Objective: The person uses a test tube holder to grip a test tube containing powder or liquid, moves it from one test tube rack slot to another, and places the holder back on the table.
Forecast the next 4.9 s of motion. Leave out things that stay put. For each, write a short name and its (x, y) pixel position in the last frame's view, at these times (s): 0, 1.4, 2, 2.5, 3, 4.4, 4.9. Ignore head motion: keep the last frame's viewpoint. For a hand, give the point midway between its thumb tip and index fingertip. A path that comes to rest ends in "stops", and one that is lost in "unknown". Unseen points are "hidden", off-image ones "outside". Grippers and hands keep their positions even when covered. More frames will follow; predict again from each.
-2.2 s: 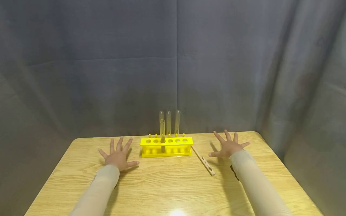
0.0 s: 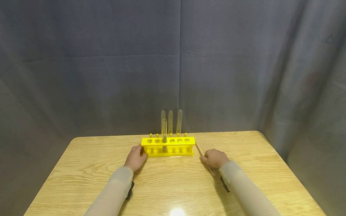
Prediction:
wooden test tube holder: (205, 159) (211, 141) (214, 137) (214, 137) (207, 140) (198, 133) (194, 129)
right hand: (203, 158) (208, 143) (209, 138) (207, 136) (200, 138) (190, 131) (187, 128)

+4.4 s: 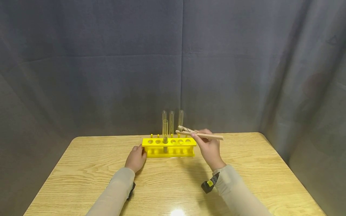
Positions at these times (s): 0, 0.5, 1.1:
wooden test tube holder: (200, 134) (195, 130) (191, 126)
right hand: (192, 132) (188, 128) (184, 125)

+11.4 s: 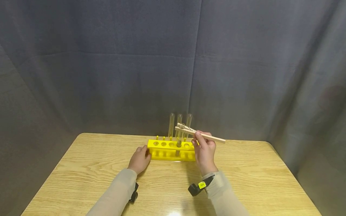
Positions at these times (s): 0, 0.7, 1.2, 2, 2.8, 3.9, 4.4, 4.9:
wooden test tube holder: (200, 134) (199, 135) (199, 136) (199, 136) (199, 134) (202, 133) (203, 142) (199, 150)
right hand: (197, 131) (194, 132) (194, 133) (195, 133) (195, 131) (198, 131) (200, 138) (197, 146)

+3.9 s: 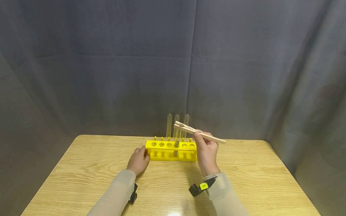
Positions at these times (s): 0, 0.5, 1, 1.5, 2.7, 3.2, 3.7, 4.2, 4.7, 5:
wooden test tube holder: (200, 133) (200, 142) (196, 149) (195, 157) (192, 164) (191, 164) (190, 163) stops
right hand: (195, 131) (197, 138) (194, 146) (193, 152) (188, 159) stops

